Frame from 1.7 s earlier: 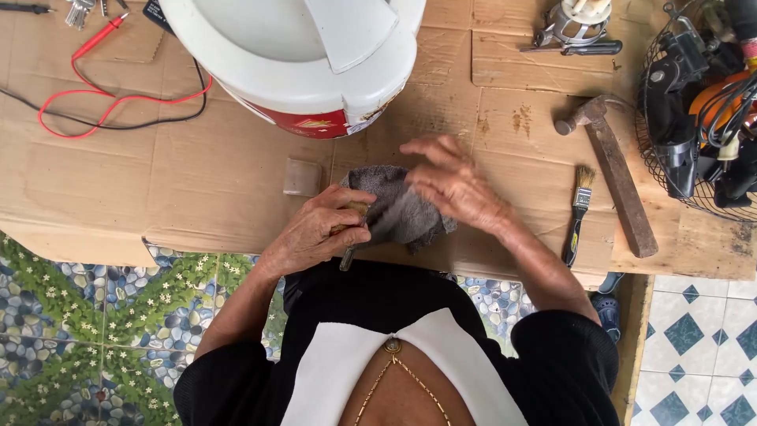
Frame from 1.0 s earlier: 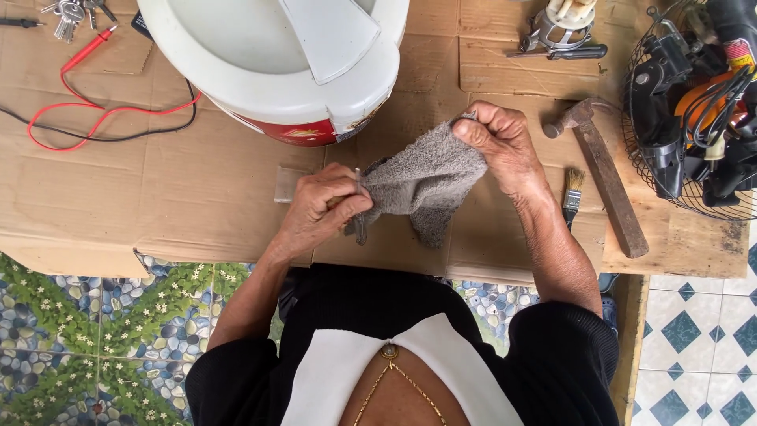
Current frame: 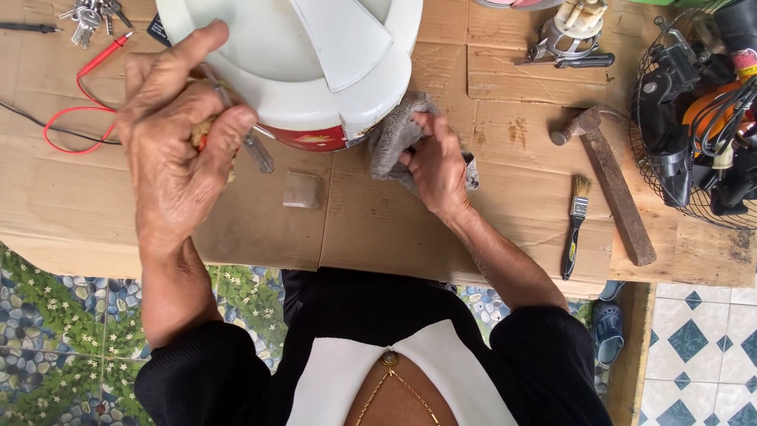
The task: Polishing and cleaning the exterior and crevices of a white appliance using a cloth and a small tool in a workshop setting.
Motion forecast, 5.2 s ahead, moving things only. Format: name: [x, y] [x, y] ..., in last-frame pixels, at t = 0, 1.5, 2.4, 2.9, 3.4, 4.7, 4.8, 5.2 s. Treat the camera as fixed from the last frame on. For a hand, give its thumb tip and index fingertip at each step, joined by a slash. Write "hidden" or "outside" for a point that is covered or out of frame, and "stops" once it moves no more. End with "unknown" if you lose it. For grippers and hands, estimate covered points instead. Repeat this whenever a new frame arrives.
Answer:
grey cloth: [399, 142] [415, 161] [424, 154] [424, 148] [423, 156] [416, 163] [415, 164] [416, 180]
small clear-handled screwdriver: [240, 122] [268, 130] [273, 135] [261, 127] stops
yellow sponge pad with red trim: [202, 135] [238, 141] [248, 147] [233, 140] [234, 140] stops
left hand: [265, 116]/[240, 135] [306, 123]/[269, 137] [311, 127]/[272, 141] [296, 117]/[257, 136] stops
right hand: [445, 122]/[412, 118] [401, 135]/[422, 153] [384, 145]/[395, 136] [403, 145]/[412, 164] [384, 153]/[378, 148] [416, 142]/[425, 117] [422, 154]/[415, 122] [381, 138]/[377, 137]

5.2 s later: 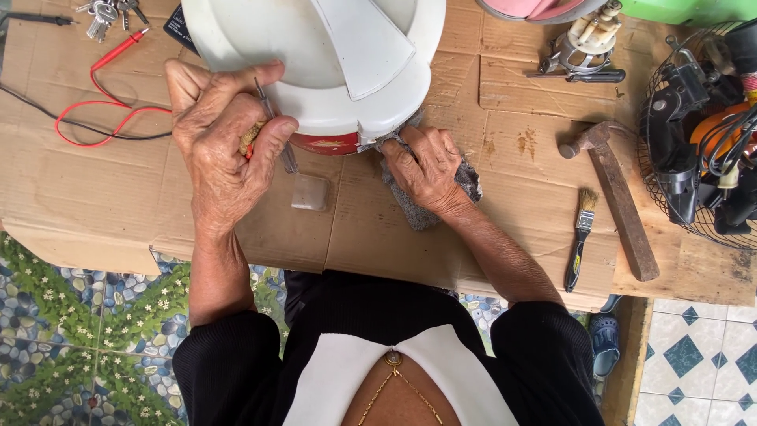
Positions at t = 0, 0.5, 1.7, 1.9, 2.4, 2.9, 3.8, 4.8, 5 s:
grey cloth: [422, 183] [426, 182] [435, 181] [432, 180] [435, 178] [414, 168] [413, 167] [417, 165] [432, 156]
right hand: [389, 141]/[385, 139] [413, 124]/[413, 124] [404, 132]/[402, 119] [409, 130]/[407, 118] [409, 151]/[399, 146] [414, 112]/[424, 95] [425, 112]/[430, 110] [433, 151]/[443, 159] [479, 131]/[479, 142]

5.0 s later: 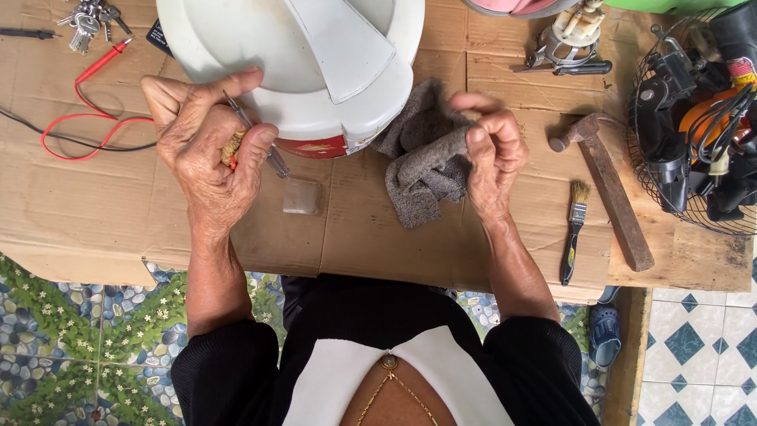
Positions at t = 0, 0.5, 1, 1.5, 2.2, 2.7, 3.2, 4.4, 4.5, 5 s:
grey cloth: [423, 156] [410, 172] [406, 171] [415, 169] [416, 169] [475, 173] [422, 154] [418, 155] [409, 159] [403, 153]
right hand: [470, 130]/[470, 141] [402, 110]/[417, 92] [407, 109]/[402, 98] [436, 133]/[437, 127] [431, 170]/[420, 155] [509, 130]/[513, 133] [433, 120]/[426, 105] [425, 126]/[432, 114] [399, 129]/[411, 114] [412, 97]/[426, 90]

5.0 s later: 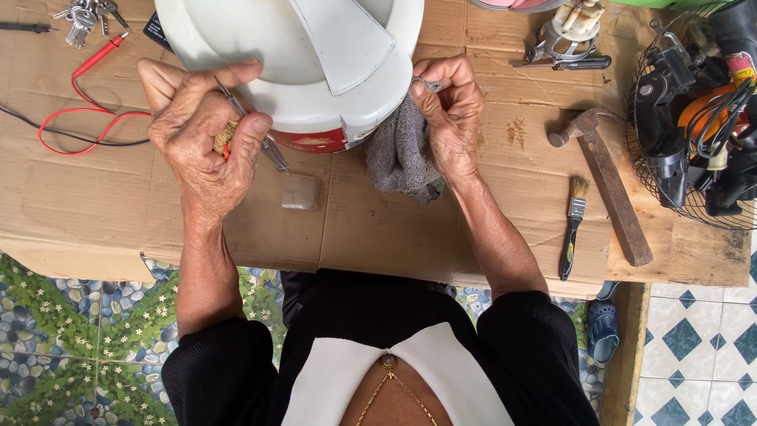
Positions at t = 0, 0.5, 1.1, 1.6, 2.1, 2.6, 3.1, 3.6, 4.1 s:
grey cloth: [402, 147] [397, 155] [399, 152] [394, 158] [398, 158] [391, 157] [402, 150] [398, 144] [404, 149]
right hand: [411, 89]/[425, 82] [388, 123]/[415, 84] [407, 104]/[419, 100] [393, 107]/[410, 99] [404, 122]/[408, 109] [399, 120]/[404, 123] [398, 131]/[398, 113] [400, 123]/[400, 106] [374, 150]/[372, 141]

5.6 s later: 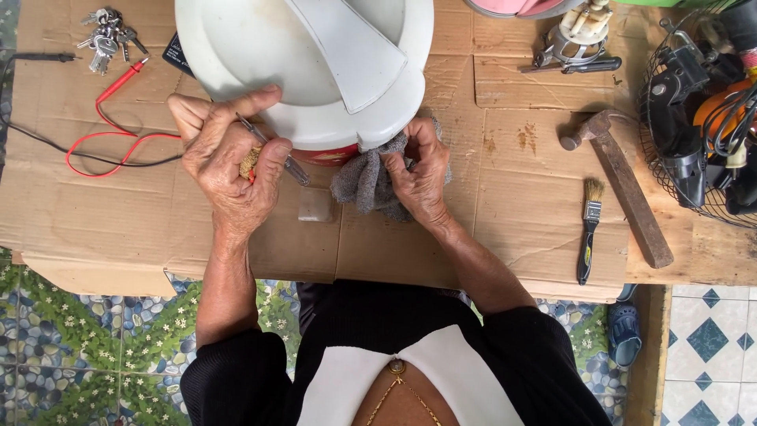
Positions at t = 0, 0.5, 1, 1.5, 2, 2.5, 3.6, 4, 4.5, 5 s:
left hand: [297, 131]/[269, 162] [291, 128]/[268, 158] [286, 131]/[267, 161] [291, 133]/[268, 160] [288, 130]/[265, 162] [290, 129]/[264, 161] [286, 127]/[262, 162] [283, 131]/[261, 166] stops
right hand: [378, 150]/[395, 140] [392, 153]/[397, 156] [378, 153]/[396, 145] [381, 149]/[397, 149] [380, 160]/[382, 143] [419, 131]/[412, 133] [400, 144]/[391, 124] [401, 176]/[400, 167] [415, 132]/[419, 142] [394, 143]/[395, 155]

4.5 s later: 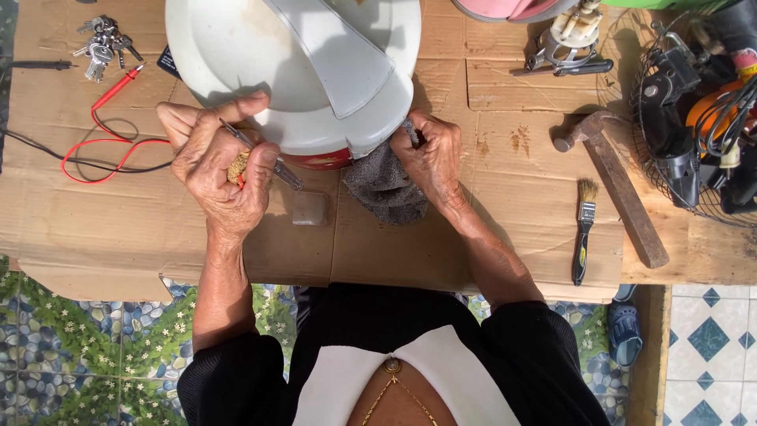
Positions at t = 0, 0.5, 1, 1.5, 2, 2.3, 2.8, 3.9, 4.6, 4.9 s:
grey cloth: [387, 181] [383, 183] [397, 169] [404, 170] [404, 170] [404, 170] [404, 170] [440, 150] [438, 175] [447, 195]
small clear-handled screwdriver: [261, 154] [257, 154] [249, 207] [389, 182] [503, 162] [461, 154] [463, 146] [527, 112] [504, 151] [509, 147]
yellow sponge pad with red trim: [238, 169] [234, 168] [226, 220] [355, 227] [302, 122] [260, 39] [257, 26] stops
left hand: [279, 137]/[264, 166] [273, 138]/[256, 167] [277, 202]/[268, 198] [395, 215]/[388, 210] unknown
right hand: [409, 134]/[413, 144] [389, 146]/[390, 158] [418, 138]/[427, 146] [370, 239]/[366, 202] [477, 181]/[467, 165] [472, 180]/[463, 191] [456, 169]/[462, 158] [491, 133]/[495, 127] [472, 176]/[474, 163] [520, 165]/[483, 157]

